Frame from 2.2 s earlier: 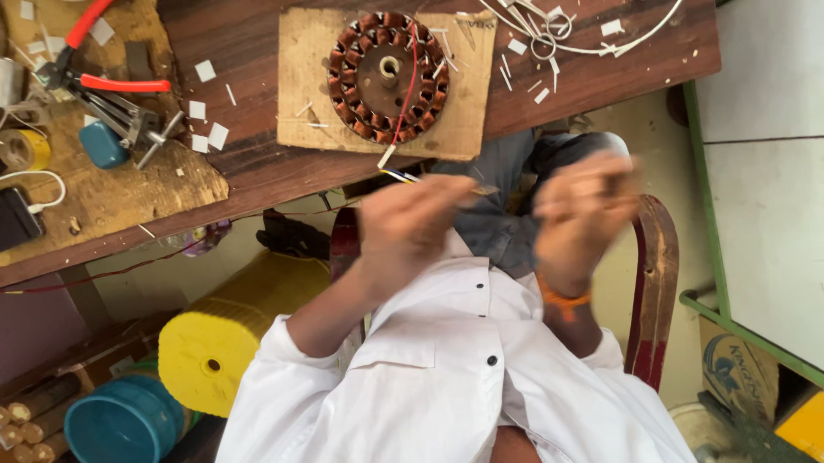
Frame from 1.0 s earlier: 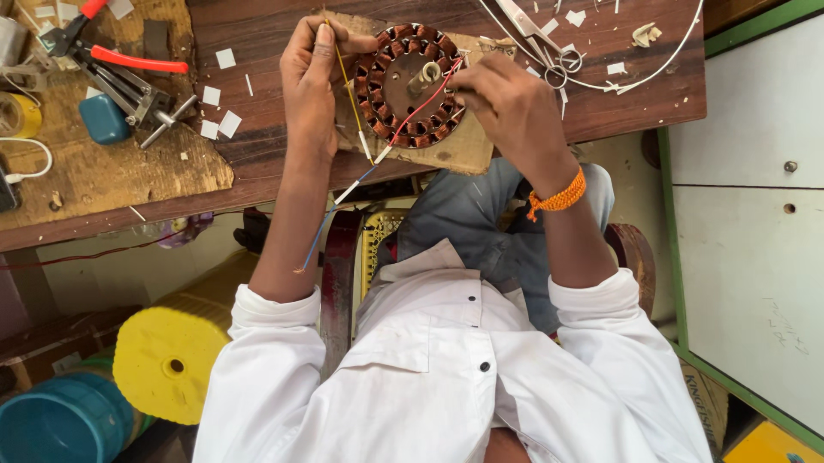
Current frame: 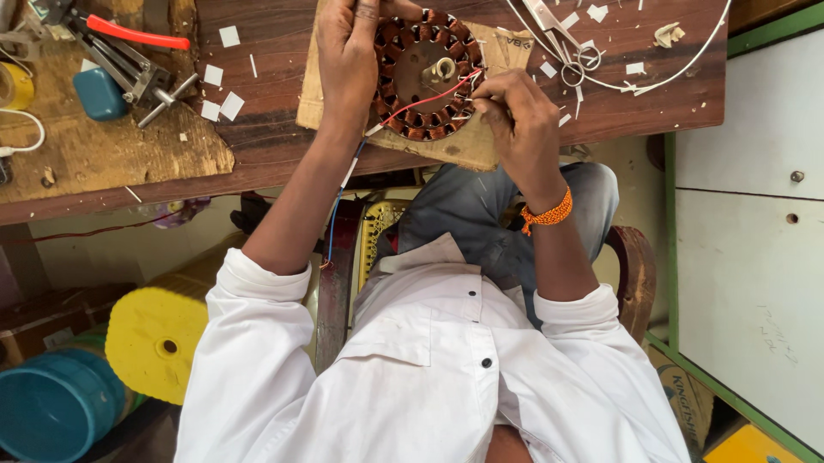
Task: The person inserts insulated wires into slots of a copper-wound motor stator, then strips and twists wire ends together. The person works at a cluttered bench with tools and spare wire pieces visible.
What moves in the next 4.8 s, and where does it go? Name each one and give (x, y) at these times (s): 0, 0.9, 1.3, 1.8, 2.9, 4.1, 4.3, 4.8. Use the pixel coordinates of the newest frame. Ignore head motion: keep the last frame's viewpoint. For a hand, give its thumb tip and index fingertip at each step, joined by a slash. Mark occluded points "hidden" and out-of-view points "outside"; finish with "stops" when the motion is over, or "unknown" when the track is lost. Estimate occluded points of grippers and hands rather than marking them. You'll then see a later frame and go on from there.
yellow insulated wire: (402, 71) (481, 93) (483, 103) (463, 114) hidden hidden hidden hidden
left hand: outside/(397, 2) (471, 135)/(482, 117) (463, 113)/(477, 95) (454, 119)/(462, 102) (464, 105)/(470, 87) (467, 103)/(476, 88) stops
right hand: (471, 97)/(482, 93) (515, 92)/(514, 91) (504, 94)/(505, 94) (471, 104)/(476, 74) (534, 98)/(529, 96) (497, 98)/(512, 93) (494, 66)/(507, 62) (494, 77)/(501, 71)

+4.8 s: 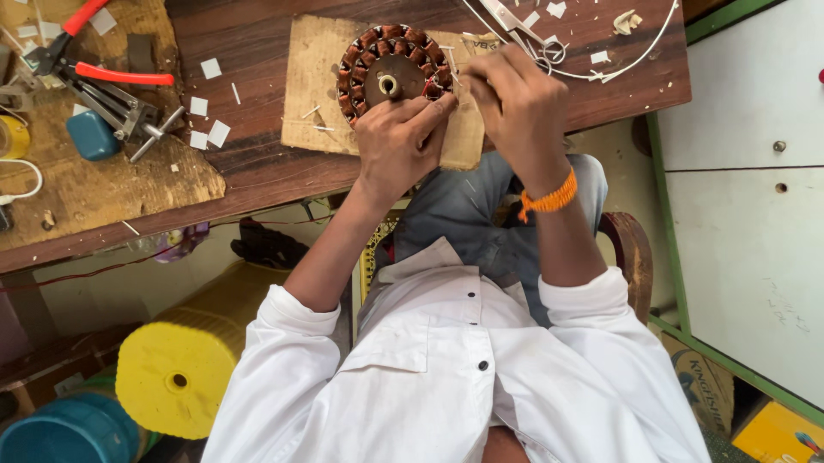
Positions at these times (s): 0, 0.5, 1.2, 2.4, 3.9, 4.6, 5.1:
left hand: (444, 112)/(454, 95) (451, 116)/(457, 98) (456, 126)/(460, 105) (444, 126)/(452, 109) (442, 122)/(449, 108) (446, 124)/(450, 109) (453, 122)/(454, 107)
right hand: (469, 80)/(474, 74) (464, 77)/(466, 72) (480, 106)/(485, 102) (461, 85)/(464, 78) (458, 126)/(462, 118) (464, 125)/(464, 118) (471, 113)/(476, 105)

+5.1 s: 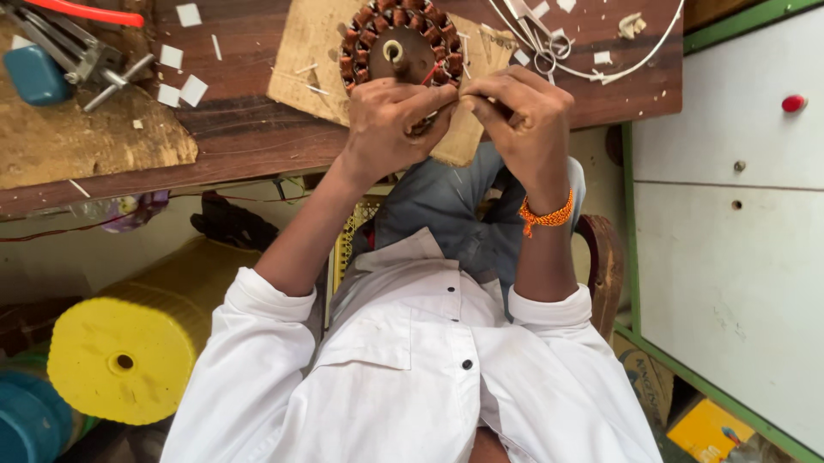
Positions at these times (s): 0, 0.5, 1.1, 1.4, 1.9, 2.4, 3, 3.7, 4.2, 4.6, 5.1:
right hand: (469, 101)/(475, 93) (476, 90)/(485, 79) (462, 112)/(469, 102) (465, 87)/(469, 77) (467, 121)/(469, 111) (484, 104)/(483, 98) (476, 101)/(478, 98) (485, 95)/(493, 85) (467, 100)/(468, 99) (470, 98)/(481, 82) (470, 100)/(482, 81)

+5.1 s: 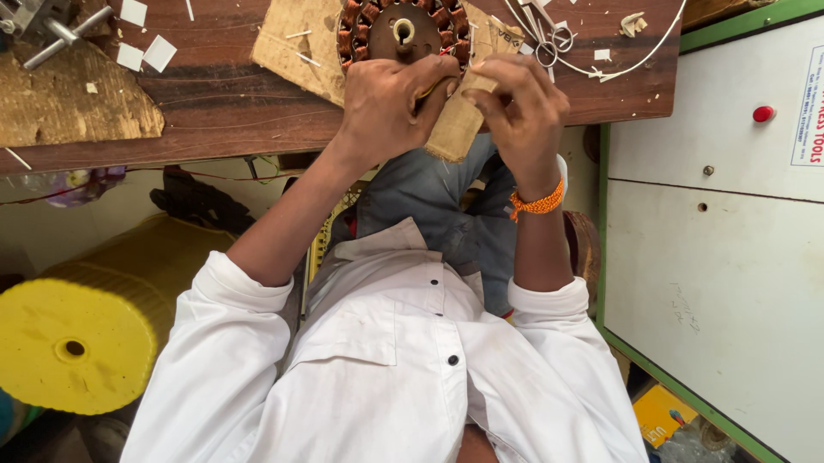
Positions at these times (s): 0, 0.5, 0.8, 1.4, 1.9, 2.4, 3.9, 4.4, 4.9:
right hand: (464, 88)/(478, 68) (468, 84)/(477, 85) (469, 62)/(479, 62) (463, 84)/(473, 74) (483, 79)/(479, 72) (468, 80)/(475, 81) (462, 85)/(473, 80) (498, 64)/(487, 56) (463, 81)/(468, 69)

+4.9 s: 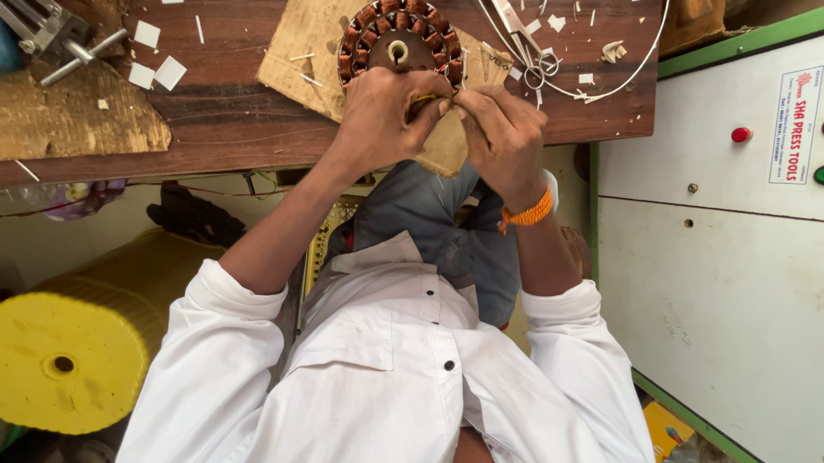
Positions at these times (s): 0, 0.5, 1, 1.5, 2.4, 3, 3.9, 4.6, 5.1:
copper-wound motor stator: (400, 54) (399, 56) (399, 67) (399, 67) (399, 67) (399, 67) (396, 61) (393, 69) (404, 73)
yellow insulated wire: (421, 99) (421, 92) (426, 93) (426, 93) (426, 93) (426, 93) (426, 93) (426, 93) (438, 83)
blue insulated wire: hidden hidden hidden (437, 228) (414, 184) (395, 146) hidden (345, 125) (355, 97)
left hand: (445, 106)/(448, 93) (450, 90)/(445, 79) (368, 187)/(379, 170) (418, 226)/(411, 215) (297, 135)/(309, 110) (379, 146)/(395, 131) (435, 122)/(443, 106) (375, 107)/(379, 91) (412, 46)/(409, 38)
right hand: (457, 102)/(461, 91) (449, 192)/(430, 197) (379, 177)/(373, 164) (446, 233)/(450, 224) (491, 251)/(493, 252) (439, 122)/(449, 118) (449, 143)/(449, 131) (480, 148)/(481, 139) (479, 131)/(479, 128)

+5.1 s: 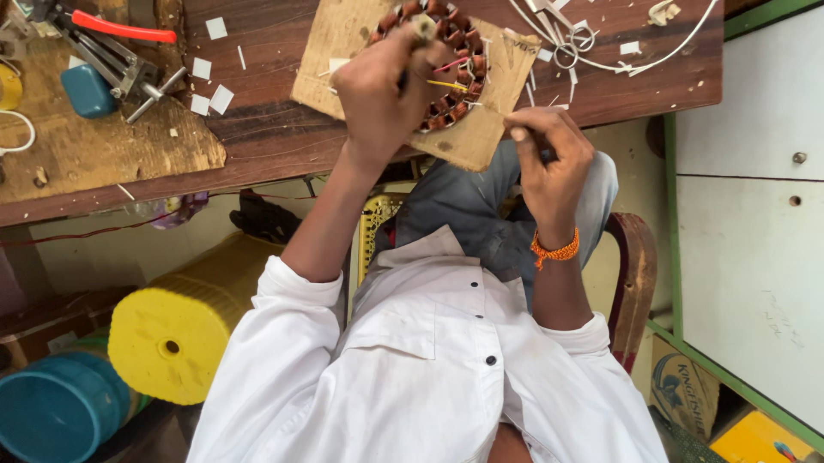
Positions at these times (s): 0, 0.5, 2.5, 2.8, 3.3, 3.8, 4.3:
copper-wound motor stator: (431, 69) (446, 92) (460, 113) (455, 110) (456, 119) stops
yellow insulated wire: (440, 84) (445, 60) (415, 67) (418, 62) (415, 78) (419, 84) (426, 87)
blue insulated wire: (383, 101) (393, 75) (411, 43) stops
green-handled screwdriver: hidden hidden hidden (579, 163) (485, 185) (487, 190) (494, 184)
left hand: (433, 43)/(431, 35) outside/(411, 24) (472, 142)/(445, 95) (467, 140)/(442, 92) (467, 151)/(442, 107) (464, 161)/(441, 119) (464, 160)/(448, 123)
right hand: (513, 120)/(514, 116) (465, 98)/(488, 47) unknown

